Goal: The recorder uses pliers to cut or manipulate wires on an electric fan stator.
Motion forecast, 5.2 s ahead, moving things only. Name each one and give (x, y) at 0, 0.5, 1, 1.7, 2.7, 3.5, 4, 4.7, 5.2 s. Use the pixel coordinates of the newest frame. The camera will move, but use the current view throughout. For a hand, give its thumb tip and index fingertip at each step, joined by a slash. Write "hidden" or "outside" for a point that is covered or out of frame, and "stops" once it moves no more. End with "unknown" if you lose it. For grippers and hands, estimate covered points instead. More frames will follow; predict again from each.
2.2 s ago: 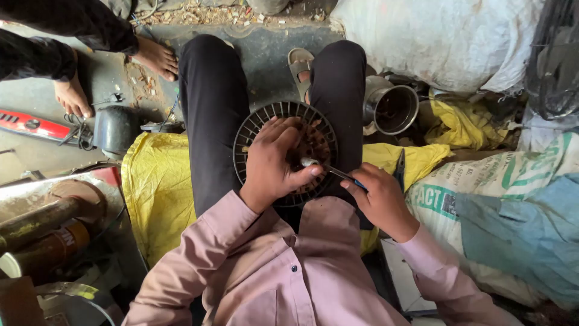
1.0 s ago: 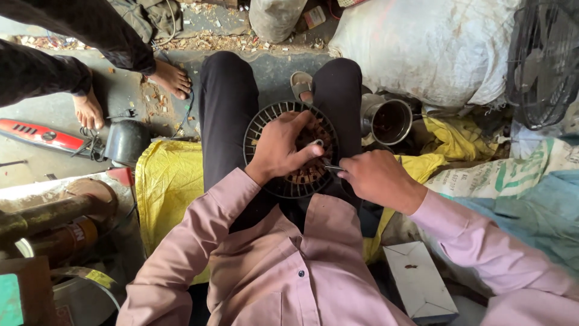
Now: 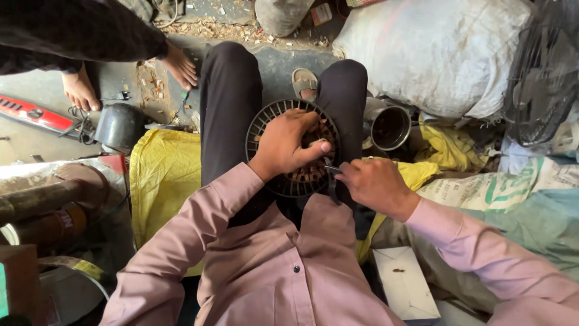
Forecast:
fan stator with copper windings: (306, 158) (307, 179) (312, 169) (308, 165) (314, 162) (314, 160) (317, 160) (310, 155) (302, 164)
round black slotted fan cover: (292, 149) (295, 167) (299, 157) (296, 154) (297, 154) (298, 154) (299, 155) (303, 157) (294, 161)
small blue-handled wire cutters: (334, 169) (337, 189) (344, 179) (344, 179) (339, 183) (344, 177) (341, 181) (341, 182) (343, 188)
left hand: (329, 147)/(309, 130) (329, 159)/(317, 138) (331, 152)/(319, 127) (331, 151)/(318, 124) (329, 155)/(316, 122) (329, 152)/(315, 120) (329, 160)/(315, 122) (311, 122)/(300, 96) (307, 133)/(291, 107)
right hand: (339, 177)/(350, 175) (350, 190)/(362, 138) (357, 182)/(369, 143) (351, 186)/(354, 177) (339, 187)/(344, 187) (341, 202)/(339, 195) (328, 200)/(342, 195) (335, 190)/(348, 189) (340, 191)/(346, 192)

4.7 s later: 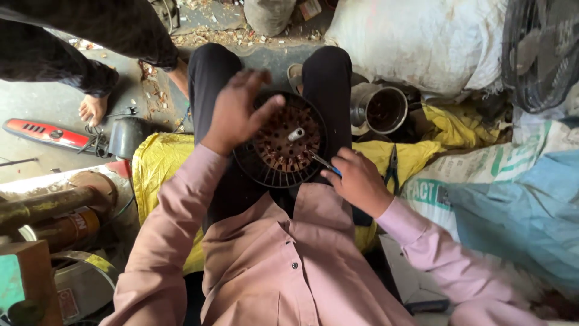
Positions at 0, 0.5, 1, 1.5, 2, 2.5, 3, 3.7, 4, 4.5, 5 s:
left hand: (280, 104)/(273, 81) (285, 117)/(269, 94) (283, 113)/(268, 96) (283, 113)/(270, 92) (279, 114)/(266, 95) (281, 113)/(264, 97) (281, 113)/(265, 93) (279, 112)/(266, 93) (280, 112)/(266, 94) (280, 113)/(267, 93) (280, 116)/(263, 97)
right hand: (323, 174)/(336, 172) (330, 176)/(337, 177) (329, 178)/(329, 179) (316, 184)/(331, 184) (335, 174)/(334, 161) (337, 172)/(329, 163) (332, 168)/(328, 169) (325, 180)/(326, 168) (330, 178)/(325, 171) (322, 184)/(334, 178) (315, 168)/(332, 174)

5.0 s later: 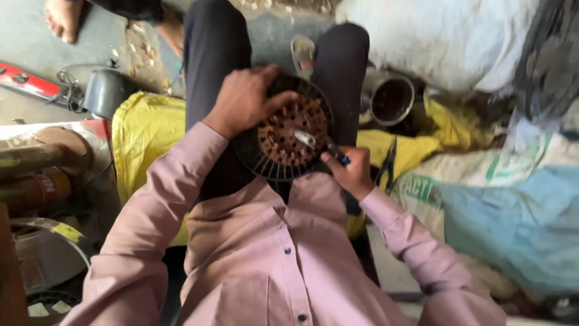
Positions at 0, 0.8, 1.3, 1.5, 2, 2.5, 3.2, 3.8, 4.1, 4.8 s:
fan stator with copper windings: (292, 131) (287, 135) (290, 133) (288, 135) (288, 139) (280, 138) (302, 144) (284, 137) (284, 138) (290, 135)
long-nose pliers with dark blue handles: (389, 163) (389, 163) (389, 163) (389, 163) (389, 163) (389, 163) (392, 167) (394, 163) (402, 155) (327, 170)
left hand: (293, 100)/(275, 77) (291, 101)/(275, 77) (290, 96)/(274, 76) (280, 83)/(274, 84) (264, 177)/(236, 92) (295, 177)/(267, 98) (295, 176)/(307, 105) (295, 89)/(283, 77) (294, 88)/(286, 76) (296, 85)/(288, 76)
right hand: (319, 160)/(334, 166) (352, 179)/(354, 173) (344, 149)/(355, 136) (290, 146)/(301, 131) (338, 125)/(328, 121) (331, 154)/(308, 141) (375, 174)/(385, 179) (407, 170)/(411, 165) (410, 158)/(415, 156) (344, 178)/(347, 166)

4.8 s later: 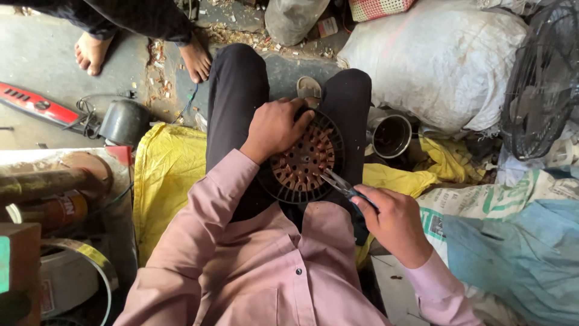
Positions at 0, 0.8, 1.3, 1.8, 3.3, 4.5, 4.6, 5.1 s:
long-nose pliers with dark blue handles: (346, 188) (328, 186) (329, 191) (327, 190) (331, 194) (327, 187) stops
left hand: (312, 115)/(303, 107) (304, 112)/(297, 108) (303, 110)/(296, 114) (301, 110)/(297, 114) (302, 109)/(293, 117) (300, 106)/(297, 110) (300, 105)/(296, 111) (296, 112)/(299, 110)
right hand: (354, 199)/(357, 188) (344, 199)/(345, 187) (344, 198)/(345, 188) (336, 198)/(339, 187) (329, 210)/(334, 179) (341, 208)/(340, 202) (335, 216)/(334, 210) (337, 224)/(325, 212)

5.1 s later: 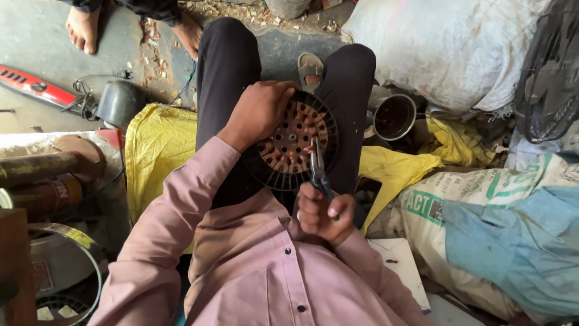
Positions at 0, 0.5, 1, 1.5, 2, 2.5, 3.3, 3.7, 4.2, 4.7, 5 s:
fan stator with copper windings: (291, 138) (297, 137) (295, 133) (289, 139) (290, 138) (294, 138) (304, 141) (298, 150) (296, 152) (292, 154) (288, 157)
round black slotted fan cover: (289, 141) (293, 141) (287, 137) (283, 143) (283, 142) (288, 141) (298, 146) (294, 154) (290, 153) (285, 154) (283, 155)
long-nose pliers with dark blue handles: (319, 174) (326, 160) (406, 151) (396, 143) (363, 183) (331, 188) (326, 183) (325, 188) (326, 183) (324, 191) (316, 192)
left hand: (291, 92)/(294, 89) (292, 88)/(293, 85) (287, 84)/(287, 88) (281, 89)/(284, 91) (282, 92)/(293, 91) (289, 90)/(289, 91) (297, 94)/(296, 96) (296, 98)/(286, 102) (299, 121)/(290, 102) (294, 122)/(285, 101) (292, 126)/(286, 97)
right hand: (336, 214)/(324, 200) (329, 191)/(333, 184) (394, 177)/(398, 166) (402, 157)/(388, 150) (377, 215)/(359, 197) (351, 219)/(332, 204) (331, 206)/(334, 191) (334, 212)/(332, 196) (331, 195)/(337, 187) (330, 213)/(329, 205) (324, 226)/(319, 211)

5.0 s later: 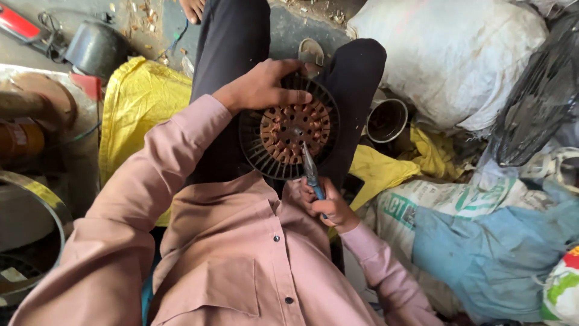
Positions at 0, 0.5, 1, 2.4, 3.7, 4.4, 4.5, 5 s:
fan stator with copper windings: (295, 130) (294, 128) (295, 124) (299, 124) (300, 125) (303, 124) stops
long-nose pliers with dark blue handles: (311, 172) (310, 172) (332, 167) (316, 185) (304, 173) (308, 167) (305, 165) (375, 158)
right hand: (314, 207)/(311, 191) (307, 205)/(310, 190) (333, 215)/(329, 202) (336, 223)/(318, 204) (298, 202)/(301, 193) (307, 186)/(318, 170) (306, 188)/(311, 176) (373, 188)/(368, 174)

